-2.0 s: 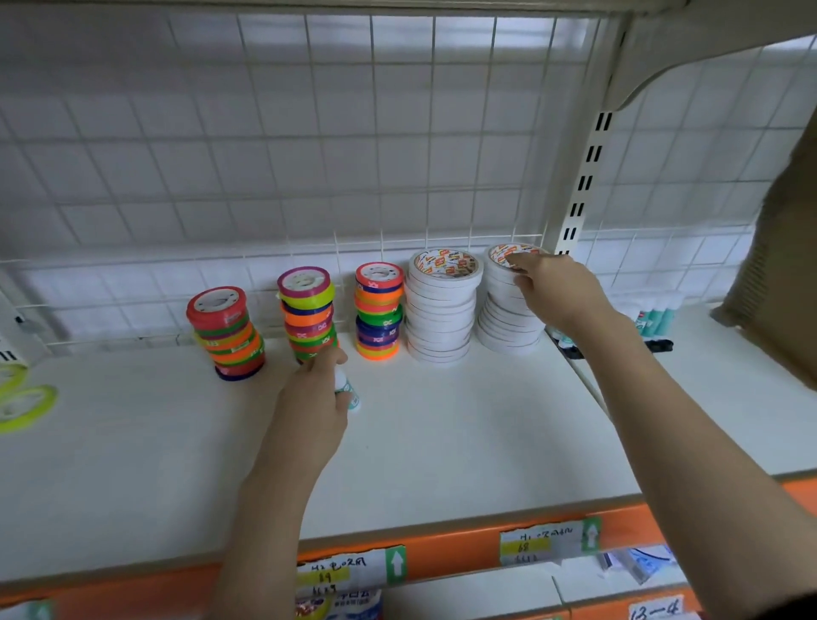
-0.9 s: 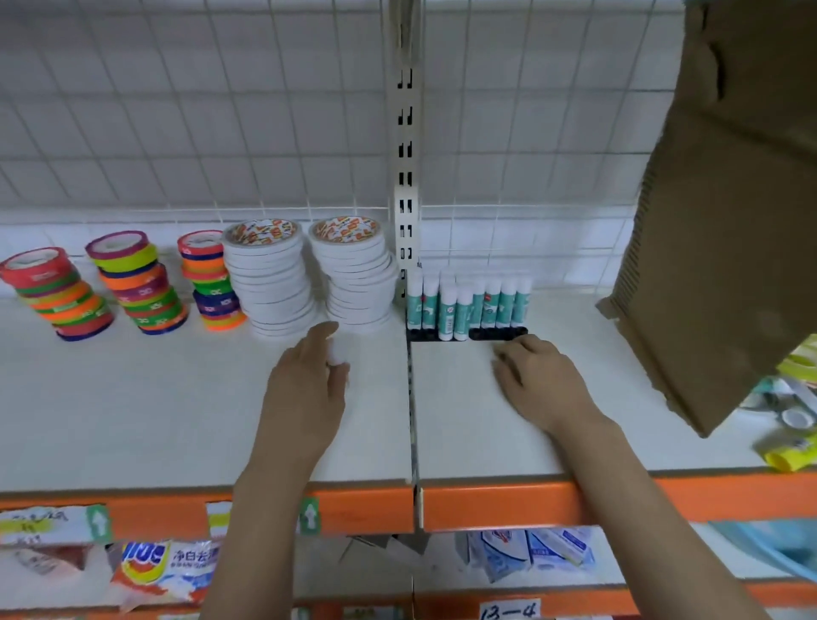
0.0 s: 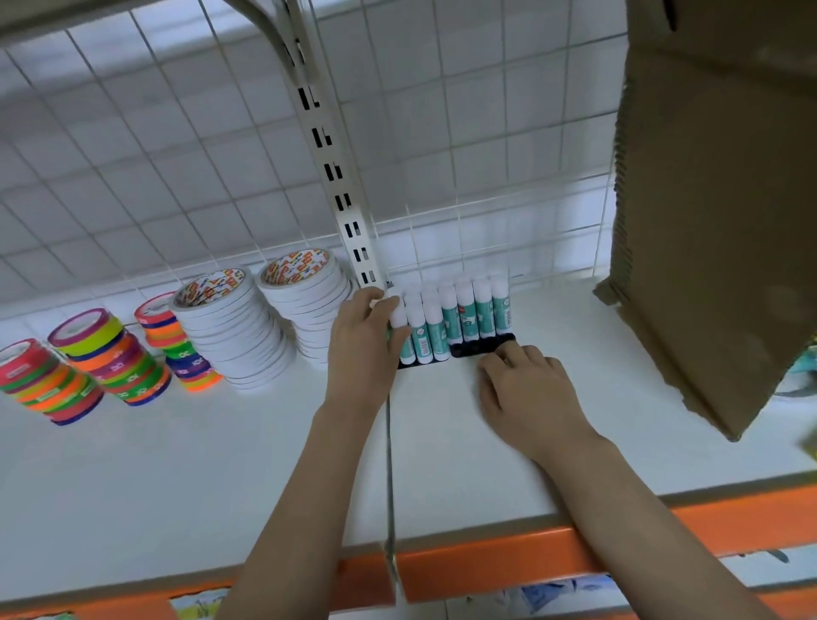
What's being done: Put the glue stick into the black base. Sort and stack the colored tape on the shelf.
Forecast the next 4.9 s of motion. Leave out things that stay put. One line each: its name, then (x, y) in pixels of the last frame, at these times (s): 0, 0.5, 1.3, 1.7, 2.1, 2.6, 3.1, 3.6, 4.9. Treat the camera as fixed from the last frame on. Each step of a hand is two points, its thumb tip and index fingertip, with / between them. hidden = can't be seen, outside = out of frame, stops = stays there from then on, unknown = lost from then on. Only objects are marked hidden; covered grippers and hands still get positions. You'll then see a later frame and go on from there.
white and teal glue stick: (402, 335) (403, 332) (381, 331) (381, 331) (381, 331) hidden hidden hidden hidden
left hand: (402, 333)/(394, 308) (401, 351)/(388, 303) (123, 478)/(134, 451) outside outside outside outside outside outside
right hand: (487, 381)/(496, 392) (492, 393)/(495, 391) (166, 488)/(200, 480) (11, 527)/(55, 501) outside/(37, 485) outside outside outside outside

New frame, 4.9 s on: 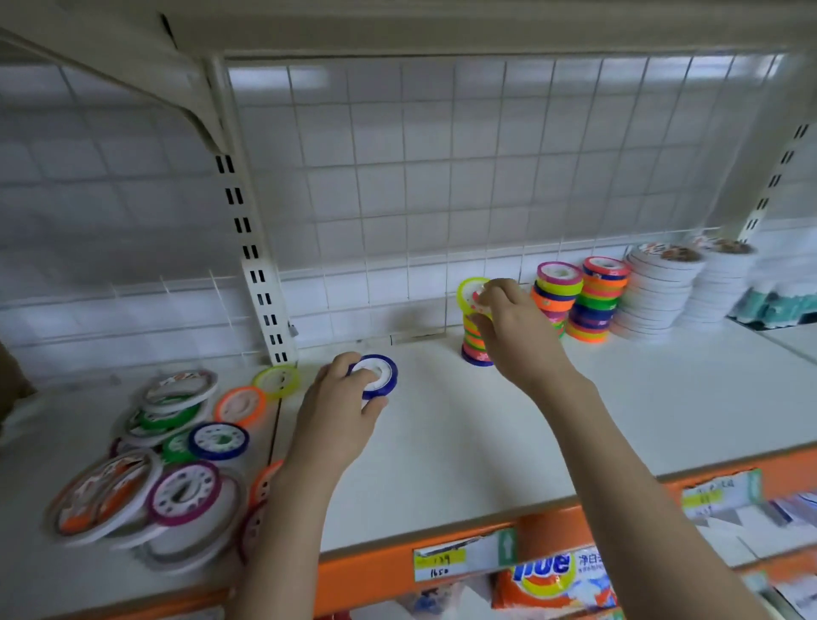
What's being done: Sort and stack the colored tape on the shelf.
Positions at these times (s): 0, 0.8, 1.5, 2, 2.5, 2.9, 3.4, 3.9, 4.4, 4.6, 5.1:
yellow tape roll: (475, 295) (484, 290) (494, 297) stops
blue tape roll: (374, 376) (361, 387) (452, 289) (494, 282) stops
blue tape roll: (218, 440) (218, 440) (218, 440) (218, 440) (218, 440) (218, 440) (218, 440) (224, 437) (193, 424) (200, 424) (301, 385)
yellow tape roll: (276, 381) (276, 381) (276, 381) (276, 381) (276, 381) (276, 381) (276, 381) (276, 381) (273, 381) (280, 382) (394, 365)
left hand: (381, 389)/(375, 367) (372, 398)/(365, 374) (459, 302)/(452, 284) (499, 294)/(496, 286) (499, 299)/(492, 263) (409, 401)/(393, 368) (259, 435)/(243, 408) (234, 440)/(224, 420) (209, 435)/(194, 410) (214, 431)/(201, 407) (309, 409)/(300, 388)
right hand: (478, 314)/(486, 299) (500, 292)/(494, 281) (527, 389)/(530, 390) (530, 392)/(532, 412) (530, 377)/(532, 370) (495, 386)/(498, 374) (373, 412)/(372, 394) (339, 421)/(339, 404) (282, 386)/(277, 364) (277, 391)/(278, 371) (392, 377)/(398, 366)

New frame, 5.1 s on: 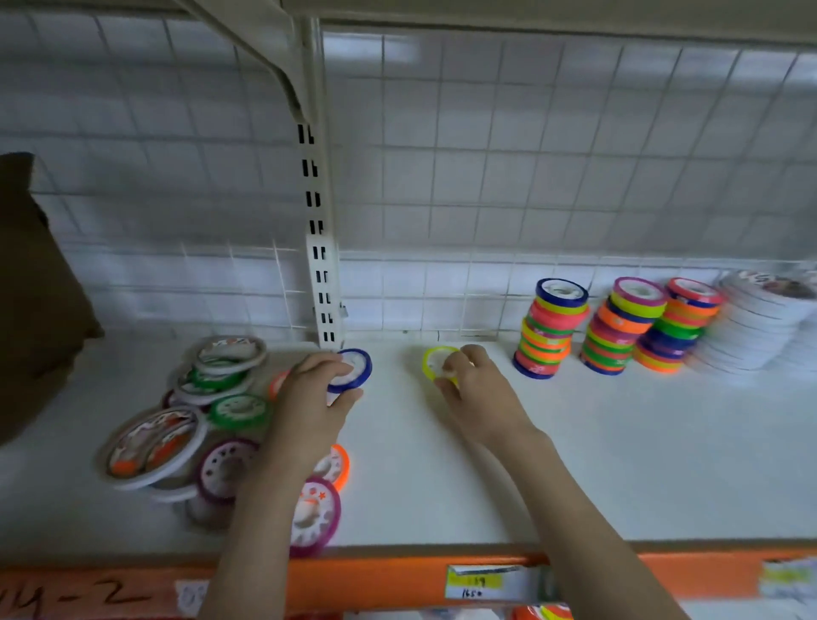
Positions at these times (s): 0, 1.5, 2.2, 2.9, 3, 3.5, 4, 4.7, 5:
blue tape roll: (349, 369) (418, 349) (474, 364) stops
yellow tape roll: (442, 363) (464, 370) (471, 380) stops
orange tape roll: (280, 385) (280, 385) (280, 385) (280, 385) (280, 385) (303, 383) (285, 383) (244, 455) (252, 451)
purple tape roll: (310, 515) (310, 515) (310, 515) (310, 515) (310, 515) (310, 515) (310, 515) (303, 514) (341, 477)
left hand: (353, 395)/(347, 373) (418, 364)/(416, 344) (479, 385)/(472, 376) (439, 381)/(426, 361) (408, 382)/(392, 367) (316, 388)/(290, 390) (294, 390)/(279, 380) (244, 472)/(239, 446) (254, 468)/(248, 441)
right hand: (440, 376)/(447, 365) (484, 391)/(480, 359) (546, 409)/(542, 385) (517, 402)/(511, 378) (495, 403)/(492, 395) (422, 405)/(416, 378) (378, 436)/(370, 412) (324, 529)/(300, 491) (348, 508)/(344, 470)

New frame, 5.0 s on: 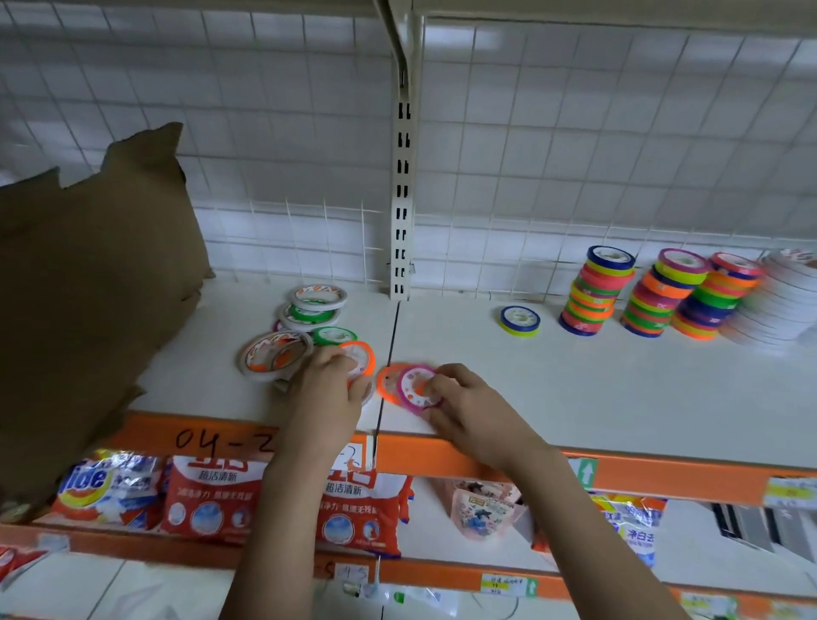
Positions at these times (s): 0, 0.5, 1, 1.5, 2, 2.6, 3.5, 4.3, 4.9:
orange tape roll: (356, 359) (443, 338) (426, 334) (513, 307) (529, 309) (522, 315) stops
purple tape roll: (420, 387) (528, 344) (516, 316) (517, 326) stops
orange tape roll: (394, 382) (394, 382) (394, 382) (394, 382) (394, 382) (394, 382) (413, 372) (397, 375) (431, 357)
purple tape roll: (333, 376) (333, 376) (333, 376) (333, 376) (333, 376) (333, 376) (333, 376) (341, 377) (357, 343)
left hand: (359, 371)/(351, 354) (445, 358)/(437, 345) (432, 354)/(420, 348) (517, 316)/(509, 307) (534, 311)/(522, 308) (512, 346)/(509, 312) (423, 375)/(414, 355) (331, 377)/(328, 361) (361, 355)/(362, 335)
right hand: (428, 407)/(423, 382) (535, 361)/(538, 347) (528, 323)/(525, 313) (567, 356)/(566, 347) (577, 365)/(573, 372) (574, 363)/(575, 347) (516, 371)/(502, 374) (392, 380)/(392, 363) (428, 374)/(433, 361)

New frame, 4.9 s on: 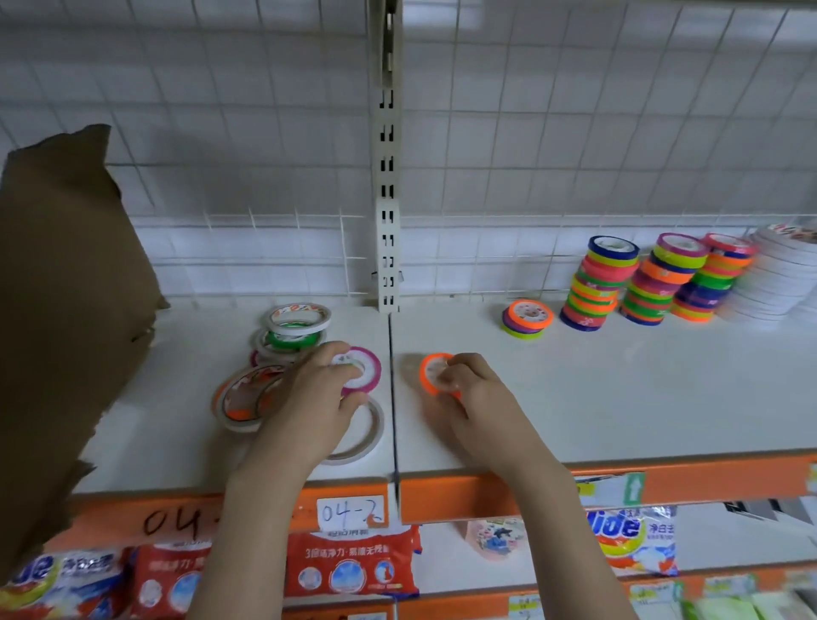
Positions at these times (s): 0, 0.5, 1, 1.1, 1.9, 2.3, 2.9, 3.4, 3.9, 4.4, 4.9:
orange tape roll: (439, 375) (533, 302) (524, 310) (530, 310) (529, 320) stops
purple tape roll: (356, 371) (420, 340) (425, 343) (438, 339) (555, 301) (558, 303) (537, 304) stops
green tape roll: (324, 365) (324, 365) (324, 365) (324, 365) (324, 365) (324, 365) (323, 365) (322, 364) (369, 365) (383, 363) (408, 353)
green tape roll: (292, 339) (292, 339) (292, 339) (292, 339) (292, 339) (292, 339) (292, 339) (292, 339) (292, 339) (306, 338) (311, 335)
left hand: (364, 384)/(360, 360) (419, 353)/(412, 330) (422, 356)/(412, 334) (434, 354)/(423, 333) (540, 310)/(535, 301) (536, 318)/(536, 284) (369, 358)/(360, 336) (266, 377)/(262, 368) (294, 333)/(293, 343) (294, 343)/(288, 353) (294, 331)/(306, 338)
right hand: (444, 397)/(444, 380) (546, 309)/(540, 300) (534, 319)/(528, 307) (536, 323)/(533, 297) (575, 367)/(574, 358) (577, 367)/(578, 344) (446, 359)/(444, 332) (336, 371)/(331, 357) (374, 371)/(383, 369) (391, 369)/(397, 368) (417, 360)/(422, 359)

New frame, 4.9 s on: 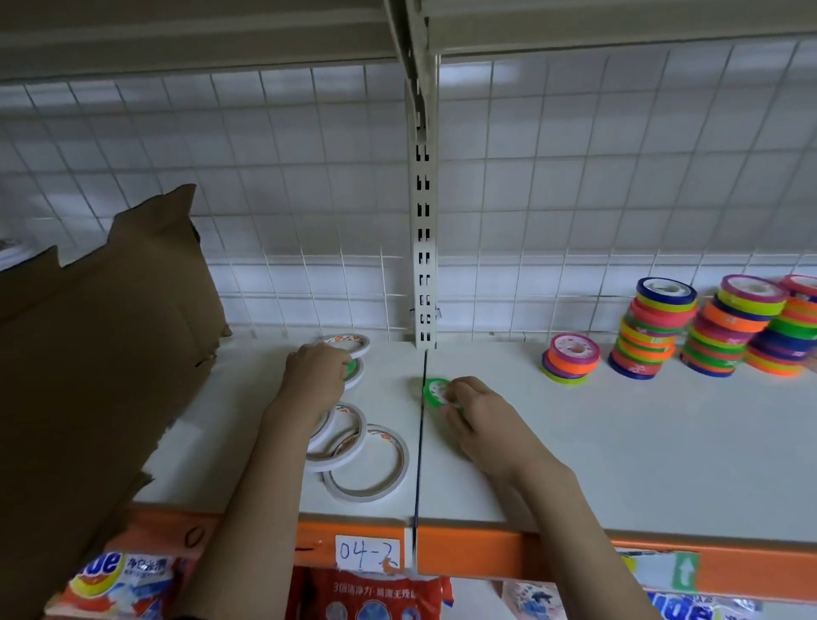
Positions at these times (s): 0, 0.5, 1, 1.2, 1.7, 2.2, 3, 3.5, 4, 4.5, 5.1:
green tape roll: (438, 392) (563, 343) (568, 340) (566, 342) (575, 350) stops
green tape roll: (347, 368) (449, 374) (455, 387) (454, 390) (524, 346) (581, 340) stops
white tape roll: (345, 345) (345, 345) (345, 345) (345, 345) (345, 345) (345, 345) (345, 345) (345, 345) (341, 349) (422, 364) (525, 409)
white tape roll: (351, 378) (351, 378) (351, 378) (351, 378) (351, 378) (351, 378) (351, 378) (351, 378) (351, 378) (335, 370) (377, 351)
left hand: (332, 365)/(343, 371) (440, 403)/(456, 381) (450, 414)/(459, 394) (441, 426)/(460, 399) (507, 373)/(532, 353) (566, 343)/(589, 329) (444, 394)/(436, 378) (305, 398)/(304, 400) (277, 417)/(283, 410) (337, 368)/(337, 356) (374, 364)/(366, 374)
right hand: (444, 401)/(451, 399) (571, 362)/(567, 350) (576, 342)/(578, 334) (574, 344)/(571, 336) (618, 388)/(617, 358) (630, 409)/(625, 388) (545, 402)/(546, 396) (422, 391)/(421, 370) (366, 363)/(346, 348) (428, 387)/(421, 385) (515, 443)/(510, 431)

